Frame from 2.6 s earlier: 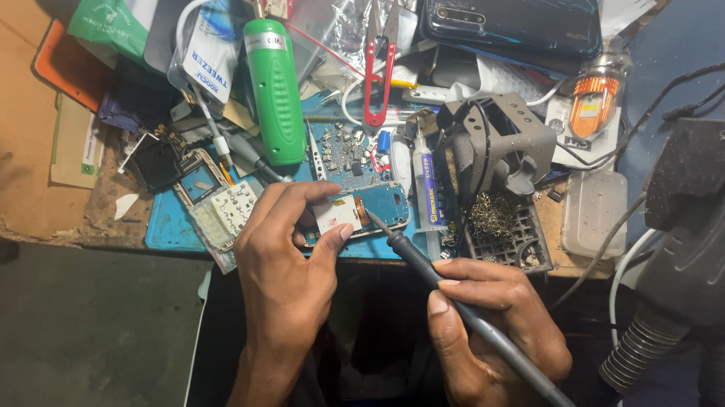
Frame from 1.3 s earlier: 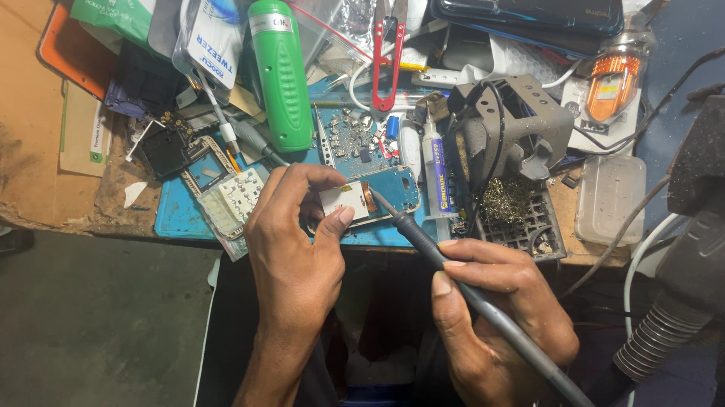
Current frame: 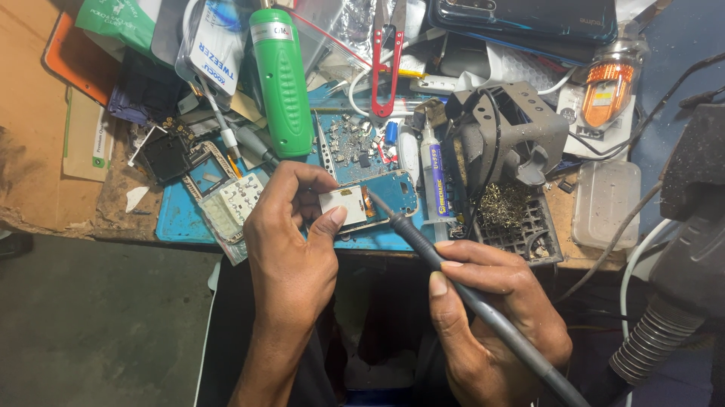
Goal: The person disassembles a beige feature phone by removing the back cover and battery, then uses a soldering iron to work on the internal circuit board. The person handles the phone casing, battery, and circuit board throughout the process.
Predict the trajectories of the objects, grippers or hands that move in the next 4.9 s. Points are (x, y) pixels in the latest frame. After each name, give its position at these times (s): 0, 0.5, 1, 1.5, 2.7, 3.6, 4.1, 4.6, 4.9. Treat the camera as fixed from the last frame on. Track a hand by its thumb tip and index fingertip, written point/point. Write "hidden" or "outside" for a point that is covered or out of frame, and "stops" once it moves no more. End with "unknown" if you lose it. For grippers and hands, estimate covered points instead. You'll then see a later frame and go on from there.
white phone display module: (342, 207) (345, 207) (345, 205) (343, 203) (172, 160) (152, 158) (183, 166) (163, 154) (167, 158)
left hand: (347, 208)/(334, 186) (346, 207)/(333, 186) (345, 204)/(329, 187) (345, 204)/(323, 180) (164, 163)/(121, 170) (163, 166)/(140, 169) (188, 180)/(173, 175) (160, 163)/(138, 155) (174, 172)/(133, 149)
right hand: (439, 278)/(451, 268) (442, 280)/(453, 268) (444, 280)/(457, 270) (452, 285)/(465, 278) (460, 281)/(474, 271) stops

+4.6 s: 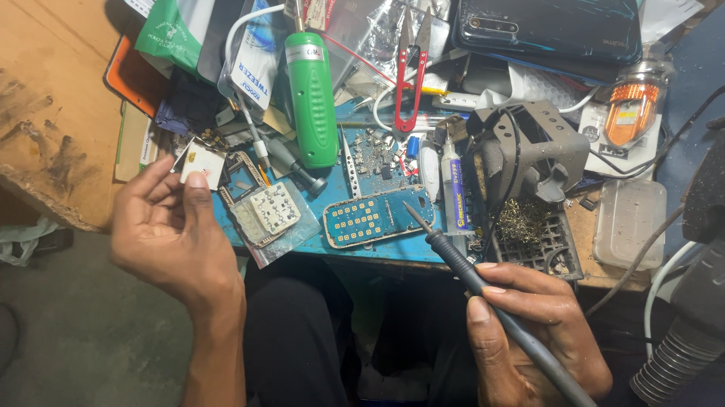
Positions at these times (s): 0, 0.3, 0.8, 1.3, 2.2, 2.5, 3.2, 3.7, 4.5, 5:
grey soldering iron: (496, 305) (498, 306) (500, 305) (505, 305) (471, 303) (469, 301) (474, 301) (477, 304) stops
left hand: (199, 174)/(181, 166) (211, 182)/(176, 160) (314, 193)/(306, 173) (371, 255)/(351, 196) (358, 213)/(354, 183) (376, 238)/(356, 177) (374, 240)/(359, 179) (373, 236)/(364, 204) stops
right hand: (479, 296)/(495, 288) (481, 295)/(493, 289) (485, 295)/(498, 286) (491, 295)/(504, 286) (449, 296)/(457, 280) stops

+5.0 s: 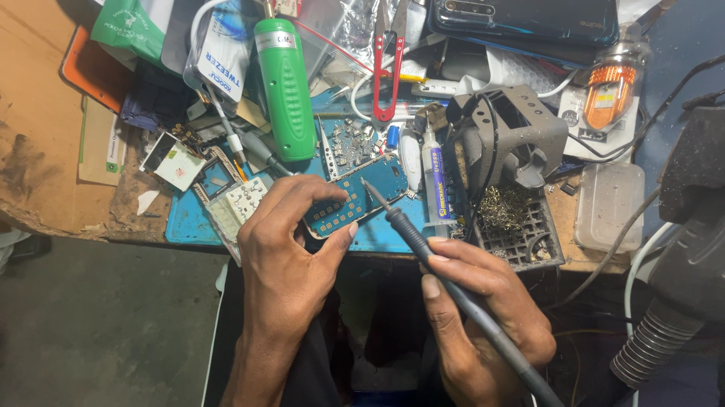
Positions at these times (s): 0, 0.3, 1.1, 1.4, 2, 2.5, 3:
grey soldering iron: (457, 293) (464, 296) (464, 298) (466, 299) (467, 300) stops

